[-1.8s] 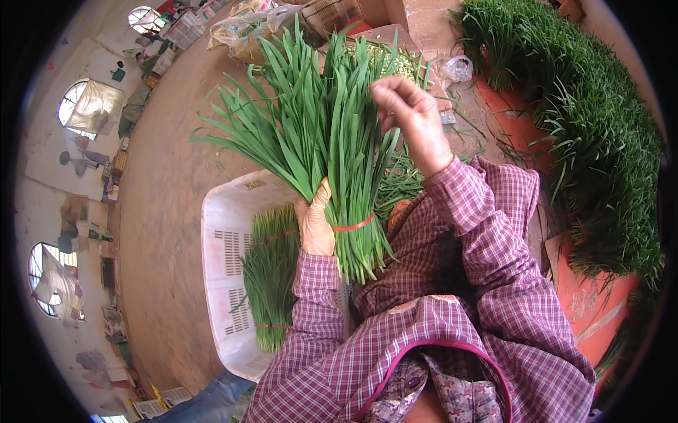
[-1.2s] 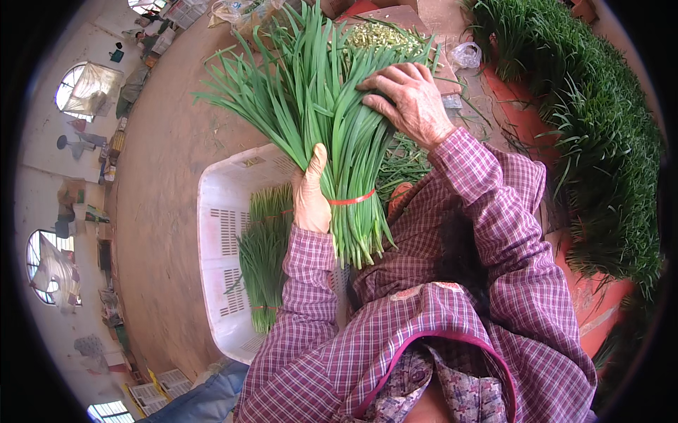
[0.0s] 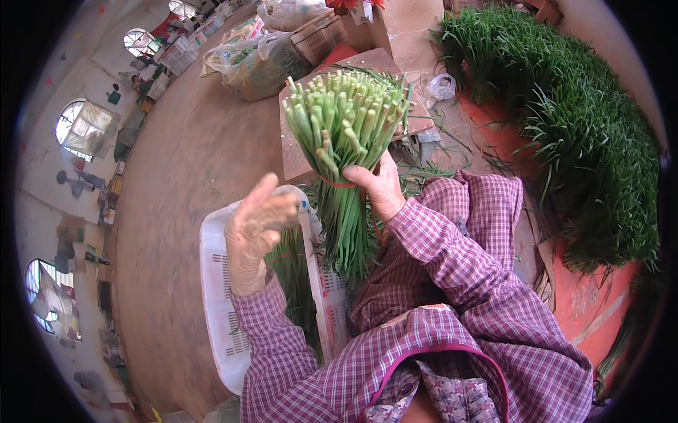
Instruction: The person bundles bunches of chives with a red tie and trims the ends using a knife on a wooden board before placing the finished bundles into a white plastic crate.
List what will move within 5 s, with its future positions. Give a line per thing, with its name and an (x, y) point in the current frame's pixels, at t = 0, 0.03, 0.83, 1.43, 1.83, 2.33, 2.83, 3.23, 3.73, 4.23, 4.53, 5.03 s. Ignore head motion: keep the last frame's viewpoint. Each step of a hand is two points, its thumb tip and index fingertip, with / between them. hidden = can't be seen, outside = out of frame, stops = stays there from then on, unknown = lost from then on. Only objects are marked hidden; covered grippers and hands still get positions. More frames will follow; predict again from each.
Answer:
chive bundle with red tie: (341, 174) (341, 177) (311, 193) (325, 198) (279, 201) (290, 164) (293, 161) (291, 164) (291, 166) (294, 167) (299, 161) (295, 171)
wooden-handled knife: hidden hidden hidden (308, 124) (308, 124) (351, 117) (352, 105) (349, 118) (350, 126) (346, 131) (354, 109) (346, 122)
left hand: (272, 255)/(282, 194) (286, 243)/(280, 181) (328, 197)/(288, 161) (354, 203)/(302, 165) (268, 177)/(250, 138) (317, 157)/(300, 122) (334, 155)/(307, 118) (332, 152)/(311, 123) (333, 151)/(311, 125) (336, 151)/(317, 124) (333, 156)/(307, 113) (313, 171)/(293, 125)
right hand: (342, 170)/(353, 131) (337, 175)/(349, 133) (345, 146)/(347, 107) (344, 151)/(354, 141) (397, 119)/(396, 105) (368, 132)/(365, 119) (371, 137)/(380, 133) (375, 153)/(381, 146) (370, 155)/(379, 149) (351, 144)/(359, 133) (359, 124)/(363, 118) (346, 124)/(346, 107)

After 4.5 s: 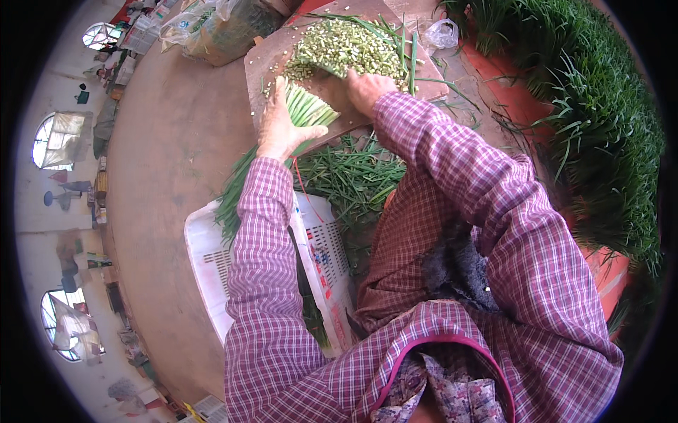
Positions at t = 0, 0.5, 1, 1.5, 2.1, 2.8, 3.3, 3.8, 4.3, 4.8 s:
chive bundle with red tie: (275, 146) (271, 162) (260, 217) (261, 277) (295, 271) (298, 270) (302, 267) (305, 255) (328, 231) (294, 228)
wooden-handled knife: (339, 74) (332, 110) stops
left hand: (318, 133)/(277, 84) (294, 158)/(260, 105) (285, 209)/(221, 146) (251, 289)/(248, 204) (268, 297)/(277, 220) (274, 291)/(288, 214) (293, 270)/(297, 202) (310, 238)/(290, 183) (332, 255)/(233, 163) (266, 227)/(259, 175)
right hand: (347, 89)/(351, 80) (331, 102)/(328, 78) (352, 90)/(336, 68) (251, 122)/(246, 117) (245, 207)/(246, 175) (345, 53)/(341, 28) (286, 220)/(281, 180) (292, 195)/(295, 118) (310, 164)/(318, 99) (230, 197)/(241, 110)

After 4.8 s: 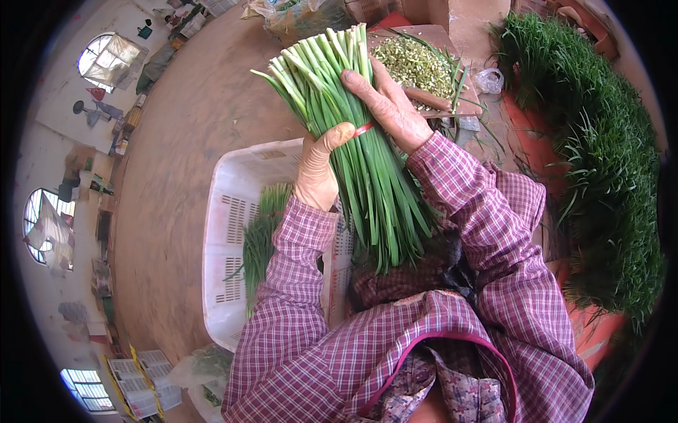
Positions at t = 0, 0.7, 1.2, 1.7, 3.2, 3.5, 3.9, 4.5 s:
chive bundle with red tie: (358, 143) (314, 138) (332, 145) (344, 161) (360, 164) (367, 163) (372, 158) (367, 162)
left hand: (343, 127)/(342, 104) (301, 124)/(298, 103) (333, 132)/(329, 108) (361, 146)/(336, 120) (388, 158)/(351, 127) (391, 159)/(345, 121) (398, 153)/(347, 111) (388, 159)/(335, 118)
right hand: (343, 83)/(350, 56) (354, 91)/(357, 86) (332, 100)/(334, 89) (394, 40)/(395, 27) outside (366, 88)/(377, 70) (380, 55)/(390, 49) (424, 60)/(427, 48)

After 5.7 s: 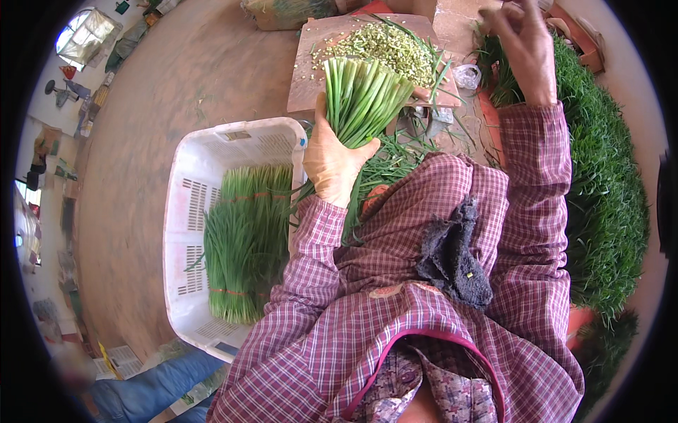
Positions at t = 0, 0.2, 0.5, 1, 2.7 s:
chive bundle with red tie: (352, 143) (350, 142) (355, 139) (357, 144) (284, 127)
left hand: (373, 141)/(319, 95) (373, 140)/(317, 94) (379, 143)/(324, 94) (374, 141)/(323, 93) (260, 288)/(222, 223)
right hand: (480, 15)/(483, 9) (402, 71)/(406, 63) (358, 98)/(368, 87) (419, 55)/(423, 44) (310, 121)/(275, 94)

